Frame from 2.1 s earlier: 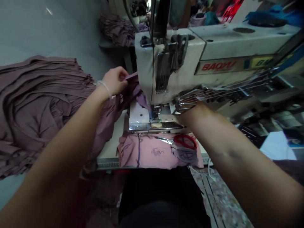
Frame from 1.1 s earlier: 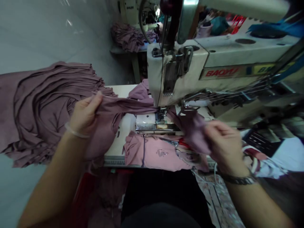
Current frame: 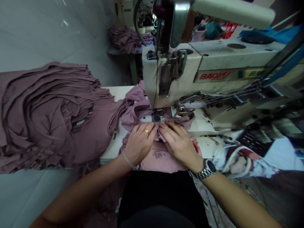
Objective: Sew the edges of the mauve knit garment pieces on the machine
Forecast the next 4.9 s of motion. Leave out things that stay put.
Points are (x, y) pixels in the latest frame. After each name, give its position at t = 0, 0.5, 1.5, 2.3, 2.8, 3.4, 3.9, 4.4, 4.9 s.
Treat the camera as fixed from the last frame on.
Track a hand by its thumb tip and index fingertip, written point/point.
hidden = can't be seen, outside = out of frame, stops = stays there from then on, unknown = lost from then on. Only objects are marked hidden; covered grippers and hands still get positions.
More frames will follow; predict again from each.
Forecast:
mauve knit garment piece: (139, 111) (140, 111) (144, 111) (137, 91) (137, 91) (137, 91) (137, 91) (137, 91) hidden
mauve knit garment piece: hidden hidden hidden (109, 121) (123, 104) (139, 104) (140, 106) (137, 109) (137, 110)
left hand: (153, 135)/(158, 126) (152, 134)/(158, 125) (156, 131)/(157, 125) (117, 100)/(114, 98) (137, 86)/(138, 87) (114, 97)/(115, 97) (95, 102)/(89, 106) (149, 133)/(157, 127) (151, 137)/(156, 126)
right hand: (166, 136)/(159, 129) (164, 136)/(160, 125) (162, 131)/(158, 125) unknown

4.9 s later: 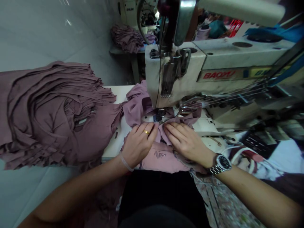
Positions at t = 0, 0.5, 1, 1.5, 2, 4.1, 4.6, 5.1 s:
mauve knit garment piece: (139, 110) (139, 110) (139, 108) (141, 109) (147, 112) (140, 94) stops
mauve knit garment piece: hidden hidden hidden hidden (105, 127) (112, 114) (133, 99) (142, 103)
left hand: (152, 136)/(158, 125) (154, 135)/(157, 125) (153, 134)/(158, 125) (152, 132)/(158, 122) (153, 134)/(158, 128) (122, 91)/(122, 93) (115, 106)/(119, 108) (122, 100)/(120, 97)
right hand: (171, 137)/(166, 129) (164, 137)/(160, 126) (166, 136)/(161, 125) (164, 133)/(160, 123) (164, 134)/(160, 129) unknown

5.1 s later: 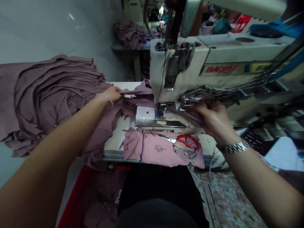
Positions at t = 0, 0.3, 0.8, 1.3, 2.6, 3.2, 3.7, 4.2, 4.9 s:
mauve knit garment piece: (145, 98) (155, 104) (151, 103) (144, 106) (142, 105) (143, 105) (143, 104) (145, 105) (147, 105)
left hand: (125, 96)/(123, 93) (128, 102)/(127, 98) (125, 109)/(123, 106) (129, 109)/(131, 108) (155, 130)/(162, 120) (155, 129)/(160, 120) (153, 129)/(160, 120) (154, 126)/(160, 116) (159, 123)/(160, 117)
right hand: (191, 111)/(196, 115) (217, 125)/(217, 130) (217, 122)/(216, 125) (182, 133)/(179, 124) (172, 131)/(166, 120) (165, 130)/(161, 119) (166, 131)/(162, 121) (164, 127)/(161, 116) (164, 123)/(161, 118)

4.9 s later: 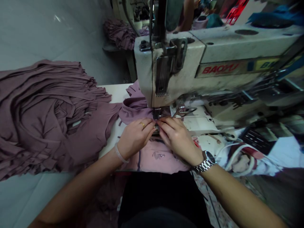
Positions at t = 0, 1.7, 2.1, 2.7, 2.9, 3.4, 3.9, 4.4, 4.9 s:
mauve knit garment piece: (140, 111) (133, 88) (133, 88) (133, 88) (133, 88) (133, 88) (133, 88) hidden hidden
mauve knit garment piece: (97, 127) (122, 102) (139, 110) (137, 111) (137, 109) (137, 111) (137, 110) (139, 110) (142, 112)
left hand: (154, 129)/(155, 123) (104, 99)/(104, 100) unknown

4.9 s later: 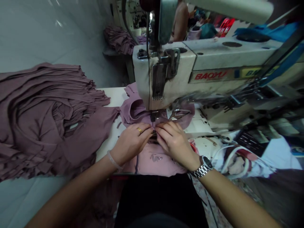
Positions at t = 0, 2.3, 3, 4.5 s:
mauve knit garment piece: (140, 114) (132, 95) hidden hidden
mauve knit garment piece: (95, 130) (142, 113) (134, 113) (134, 113)
left hand: (151, 135)/(153, 130) (93, 108)/(92, 108) (147, 138)/(154, 131) (148, 139)/(155, 128)
right hand: (158, 135)/(155, 130) (232, 130)/(234, 136) (172, 139)/(164, 130) (163, 139)/(157, 127)

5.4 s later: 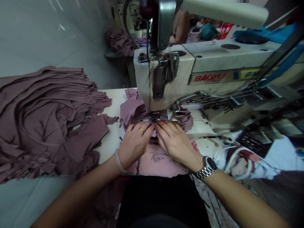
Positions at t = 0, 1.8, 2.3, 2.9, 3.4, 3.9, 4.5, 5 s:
mauve knit garment piece: (138, 114) (134, 101) (134, 101) (134, 101) (134, 101) (134, 101) hidden hidden
mauve knit garment piece: (93, 133) (87, 134) (132, 97) (136, 109) (147, 113) (150, 113) (140, 117) (139, 116)
left hand: (150, 135)/(154, 126) (93, 117)/(92, 118) (144, 69)/(144, 72) (116, 109)/(116, 110) (111, 126)/(111, 127) (85, 107)/(93, 107) (146, 139)/(150, 132) (150, 139)/(155, 129)

